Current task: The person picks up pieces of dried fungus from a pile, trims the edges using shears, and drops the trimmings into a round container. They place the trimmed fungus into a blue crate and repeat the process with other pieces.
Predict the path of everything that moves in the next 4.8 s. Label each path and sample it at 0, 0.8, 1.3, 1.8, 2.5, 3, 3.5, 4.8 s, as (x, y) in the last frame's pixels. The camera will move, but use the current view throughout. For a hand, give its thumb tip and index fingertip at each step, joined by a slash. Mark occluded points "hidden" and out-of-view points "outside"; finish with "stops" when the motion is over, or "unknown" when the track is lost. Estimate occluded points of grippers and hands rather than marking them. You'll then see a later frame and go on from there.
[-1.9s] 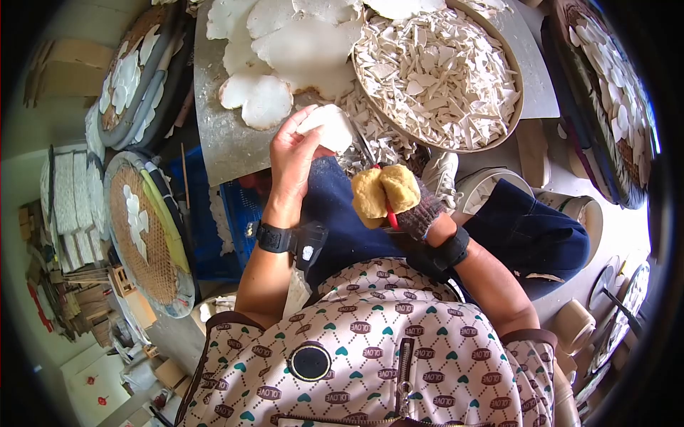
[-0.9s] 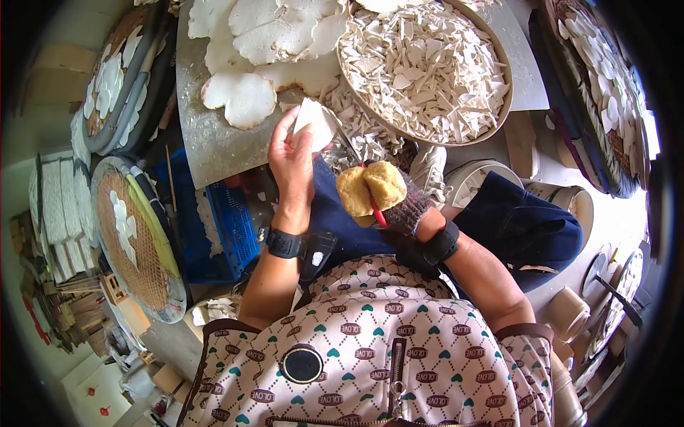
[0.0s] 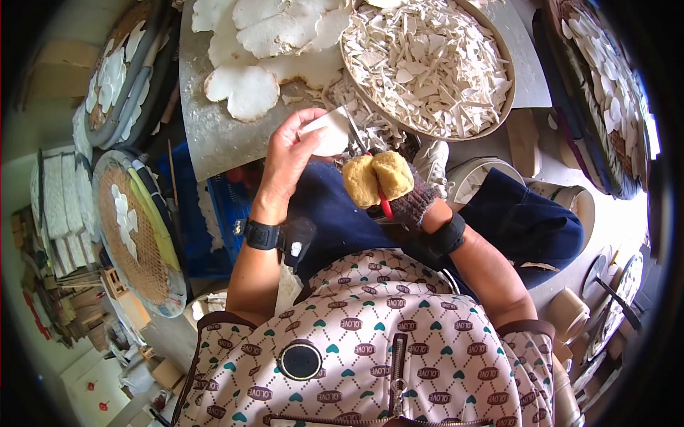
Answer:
shears with yellow padded handles: (370, 160) (360, 168) (363, 176) (363, 169) (363, 177) hidden hidden hidden
small white fungus slice: (328, 132) (319, 133) (311, 141) (265, 148) hidden hidden hidden hidden
left hand: (322, 128)/(323, 112) (313, 131)/(311, 109) (307, 136)/(309, 121) (266, 166)/(270, 154) (148, 167)/(150, 151) unknown
right hand: (368, 168)/(352, 172) (358, 180)/(347, 180) (360, 198)/(354, 189) (382, 166)/(361, 172) (364, 188)/(355, 194) (371, 197)/(364, 199) (376, 191)/(372, 196) (368, 157)/(364, 147)

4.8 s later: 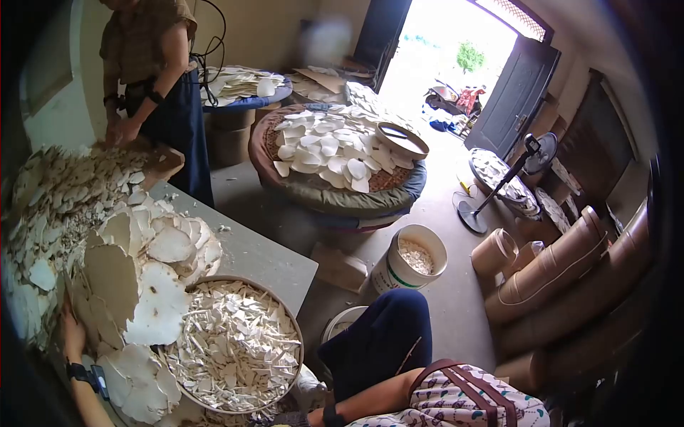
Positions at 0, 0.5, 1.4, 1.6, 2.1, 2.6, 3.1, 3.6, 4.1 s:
large lobed fungus slice: hidden (60, 338) outside outside hidden hidden hidden hidden hidden
round white fungus slice: (114, 378) (114, 378) (114, 378) (114, 378) (114, 378) (142, 390) outside outside outside
left hand: (74, 323)/(65, 295) (87, 365)/(77, 344) outside outside unknown
right hand: outside/(259, 424) outside outside outside outside outside outside outside outside

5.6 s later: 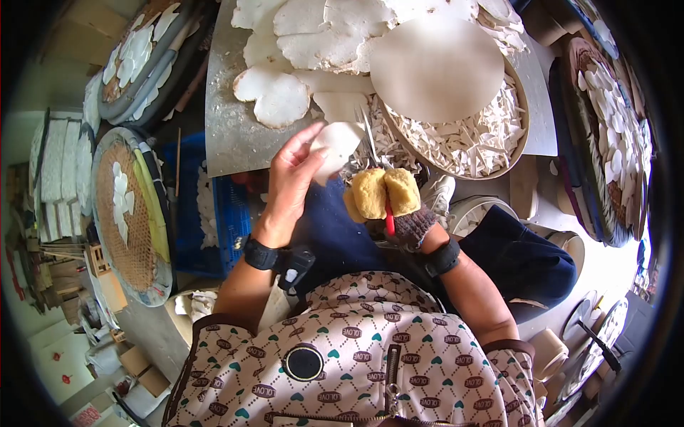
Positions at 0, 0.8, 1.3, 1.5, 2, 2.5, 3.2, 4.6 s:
shears with yellow padded handles: (378, 171) (386, 196) (388, 194) (385, 194) (380, 191) (385, 188) (422, 191) (386, 209)
round white fungus slice: (336, 148) (343, 146) (345, 148) (343, 143) (346, 148) (348, 153) (386, 156) hidden
left hand: (326, 150)/(319, 128) (334, 139)/(334, 127) (341, 145)/(332, 117) (343, 143)/(320, 116) (346, 147)/(335, 120) (350, 148)/(346, 126) (391, 154)/(393, 138) (194, 182)/(195, 172)
right hand: (366, 201)/(355, 186) (382, 214)/(373, 208) (387, 203)/(374, 203) (376, 218)/(367, 209) (367, 221)/(365, 207) (373, 218)/(371, 202) (423, 201)/(406, 199) (383, 234)/(381, 222)

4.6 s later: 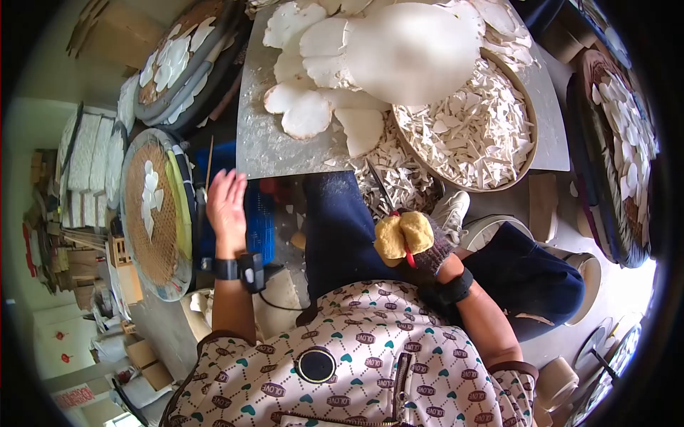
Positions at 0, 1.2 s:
shears with yellow padded handles: (395, 217) (414, 188)
white fungus half-slice with a straight edge: (360, 128) (376, 159)
left hand: (222, 180)/(225, 171) (369, 164)/(365, 137)
right hand: (391, 240)/(390, 229) (407, 211)/(400, 195)

